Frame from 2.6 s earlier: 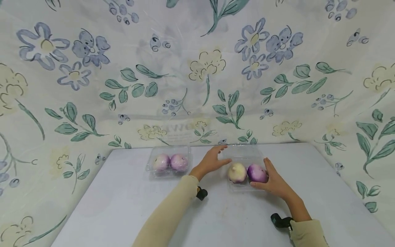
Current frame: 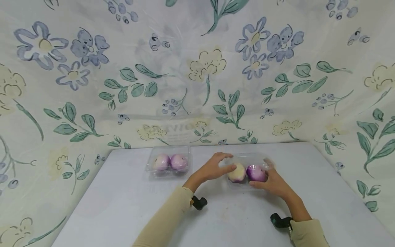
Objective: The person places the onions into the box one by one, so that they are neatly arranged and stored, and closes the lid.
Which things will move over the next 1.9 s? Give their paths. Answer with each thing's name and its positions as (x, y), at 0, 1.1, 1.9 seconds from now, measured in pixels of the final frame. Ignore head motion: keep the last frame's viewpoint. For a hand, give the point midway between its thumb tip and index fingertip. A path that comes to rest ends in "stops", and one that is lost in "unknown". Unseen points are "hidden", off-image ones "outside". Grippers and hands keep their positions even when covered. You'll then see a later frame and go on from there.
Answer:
left hand: (224, 161) (218, 169) (225, 169)
right hand: (247, 169) (257, 169) (246, 167)

